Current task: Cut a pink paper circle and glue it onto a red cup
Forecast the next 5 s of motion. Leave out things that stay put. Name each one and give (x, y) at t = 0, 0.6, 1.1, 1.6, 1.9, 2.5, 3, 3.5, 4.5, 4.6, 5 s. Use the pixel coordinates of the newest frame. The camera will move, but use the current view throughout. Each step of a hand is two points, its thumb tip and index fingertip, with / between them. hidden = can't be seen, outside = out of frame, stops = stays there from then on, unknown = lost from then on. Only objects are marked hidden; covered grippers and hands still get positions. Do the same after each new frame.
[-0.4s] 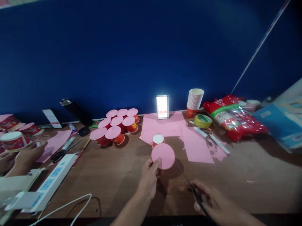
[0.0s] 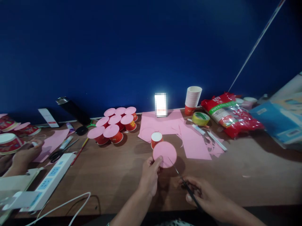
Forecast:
pink paper circle: (165, 154) (167, 156) (167, 156) (167, 156) (167, 155) (165, 154) (166, 160) stops
black-handled scissors: (184, 182) (182, 180) (182, 179) (182, 179) (182, 179) (201, 158) stops
white glue tube: (199, 130) (199, 130) (199, 130) (199, 130) (199, 130) (199, 130) (199, 130) (196, 132) (192, 163) (187, 163) (180, 160)
left hand: (163, 156)/(162, 159) (165, 157)/(164, 161) (165, 157)/(164, 160) (165, 156)/(164, 159) (166, 156)/(164, 161) (164, 155)/(162, 158) (167, 159)/(162, 154) (161, 164)/(157, 152) (159, 167)/(162, 163) (160, 166)/(163, 160) (162, 168)/(163, 161)
right hand: (187, 198)/(179, 190) (183, 193)/(177, 188) (180, 189)/(177, 187) (180, 187)/(178, 188) (181, 186)/(177, 185) (205, 166)/(202, 162) (207, 155)/(203, 149) (196, 135)/(195, 134) (191, 161)/(190, 159) (187, 161)/(187, 161) (179, 158)/(179, 161)

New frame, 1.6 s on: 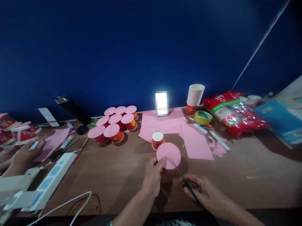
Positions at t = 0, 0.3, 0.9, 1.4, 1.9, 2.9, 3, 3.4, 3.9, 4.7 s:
black-handled scissors: (184, 180) (184, 180) (204, 159) stops
white glue tube: (201, 129) (201, 129) (201, 129) (201, 129) (198, 132) (194, 163) (189, 164) (181, 161) (175, 163) (172, 164)
left hand: (167, 157)/(166, 160) (167, 156)/(166, 161) (165, 155)/(164, 158) (168, 160)/(163, 153) (163, 164)/(158, 152) (160, 167)/(164, 163) (161, 166)/(164, 160) (163, 168)/(165, 161) stops
right hand: (182, 188)/(180, 189) (183, 187)/(179, 186) (207, 167)/(204, 162) (209, 155)/(205, 149) (198, 134)/(197, 133) (193, 162)/(192, 160) (190, 161)/(189, 161) (181, 158)/(181, 161) (176, 162)/(176, 162) (171, 163)/(172, 164)

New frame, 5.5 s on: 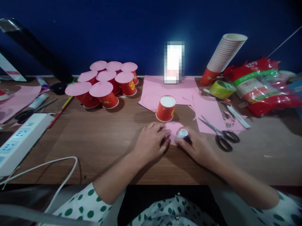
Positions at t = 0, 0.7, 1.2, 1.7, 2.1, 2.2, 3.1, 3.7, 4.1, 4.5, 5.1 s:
white glue tube: (182, 134) (186, 132) (184, 136) (188, 134) (185, 137) (188, 136) (182, 138) (192, 134) (194, 137) (220, 118) (230, 117)
left hand: (168, 139)/(171, 133) (169, 140)/(171, 134) (168, 139)/(171, 134) (169, 140)/(171, 134) (168, 139)/(171, 134) (168, 139)/(171, 134) (168, 139)/(171, 133) (168, 139)/(171, 134) (168, 139)/(171, 134) (168, 140)/(165, 124) (168, 140)/(167, 125)
right hand: (178, 138)/(178, 136) (184, 131)/(183, 137) (179, 137)/(180, 139) (184, 134)/(184, 136) (181, 138)/(181, 140) (183, 136)/(184, 138) (178, 139)/(178, 141) (187, 133)/(186, 135) (188, 132)/(188, 137) (215, 120)/(214, 112) (195, 134)/(194, 130)

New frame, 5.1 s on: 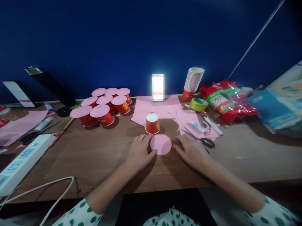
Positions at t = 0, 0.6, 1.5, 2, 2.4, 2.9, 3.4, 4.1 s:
pink paper circle: (161, 144) (166, 137) (170, 135) (170, 137) (169, 138) (170, 142) (174, 145) (170, 138)
left hand: (156, 150)/(155, 137) (158, 142)/(152, 131) (168, 139)/(164, 139) (167, 138)/(165, 139) (165, 138)/(165, 137) (163, 135)/(163, 143) (168, 139)/(164, 148) (169, 143)/(166, 145)
right hand: (177, 143)/(177, 139) (173, 141)/(176, 142) (174, 140)/(177, 142) (175, 140)/(178, 144) (176, 142)/(179, 146) (176, 142)/(173, 141) (175, 135)/(171, 139) (177, 141)/(176, 145)

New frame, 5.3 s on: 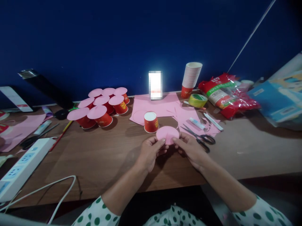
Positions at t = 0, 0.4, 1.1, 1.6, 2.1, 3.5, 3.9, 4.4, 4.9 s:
pink paper circle: (168, 135) (168, 136) (168, 136) (168, 136) (168, 137) (169, 137) (165, 133) (165, 132) (166, 112)
left hand: (168, 138)/(165, 140) (168, 138)/(165, 140) (170, 142)/(166, 138) (171, 145)/(168, 136) (168, 141)/(162, 130) (172, 146)/(159, 130) (167, 142)/(156, 129) (169, 143)/(158, 129) (154, 132)/(147, 126)
right hand: (172, 138)/(174, 140) (172, 139)/(174, 140) (170, 139)/(174, 141) (169, 142)/(170, 136) (168, 143)/(170, 134) (168, 139)/(171, 131) (168, 142)/(171, 134) (167, 141)/(171, 134) (168, 115)/(170, 112)

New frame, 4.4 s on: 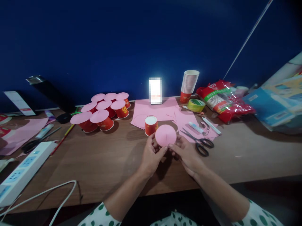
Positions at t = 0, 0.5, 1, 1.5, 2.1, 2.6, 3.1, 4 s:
pink paper circle: (166, 136) (166, 116) (164, 113) stops
red paper cup: (151, 126) (151, 126) (151, 126) (151, 126) (151, 125) (158, 134) (155, 136) (158, 134)
white glue tube: (196, 127) (196, 127) (196, 127) (196, 127) (176, 117) (177, 114) (172, 118) (172, 124)
left hand: (169, 146)/(158, 133) (155, 136)/(148, 130) (151, 135)/(144, 130) (153, 136)/(147, 130) (159, 129)/(142, 115) (153, 129)/(156, 122) (149, 125)/(162, 124) (163, 137)/(158, 124)
right hand: (168, 144)/(171, 138) (168, 119)/(170, 117) (173, 112)/(174, 107) (201, 120)/(203, 120) (177, 116)/(173, 115) (181, 109)/(180, 115) (178, 111)/(176, 122) (171, 123)/(171, 125)

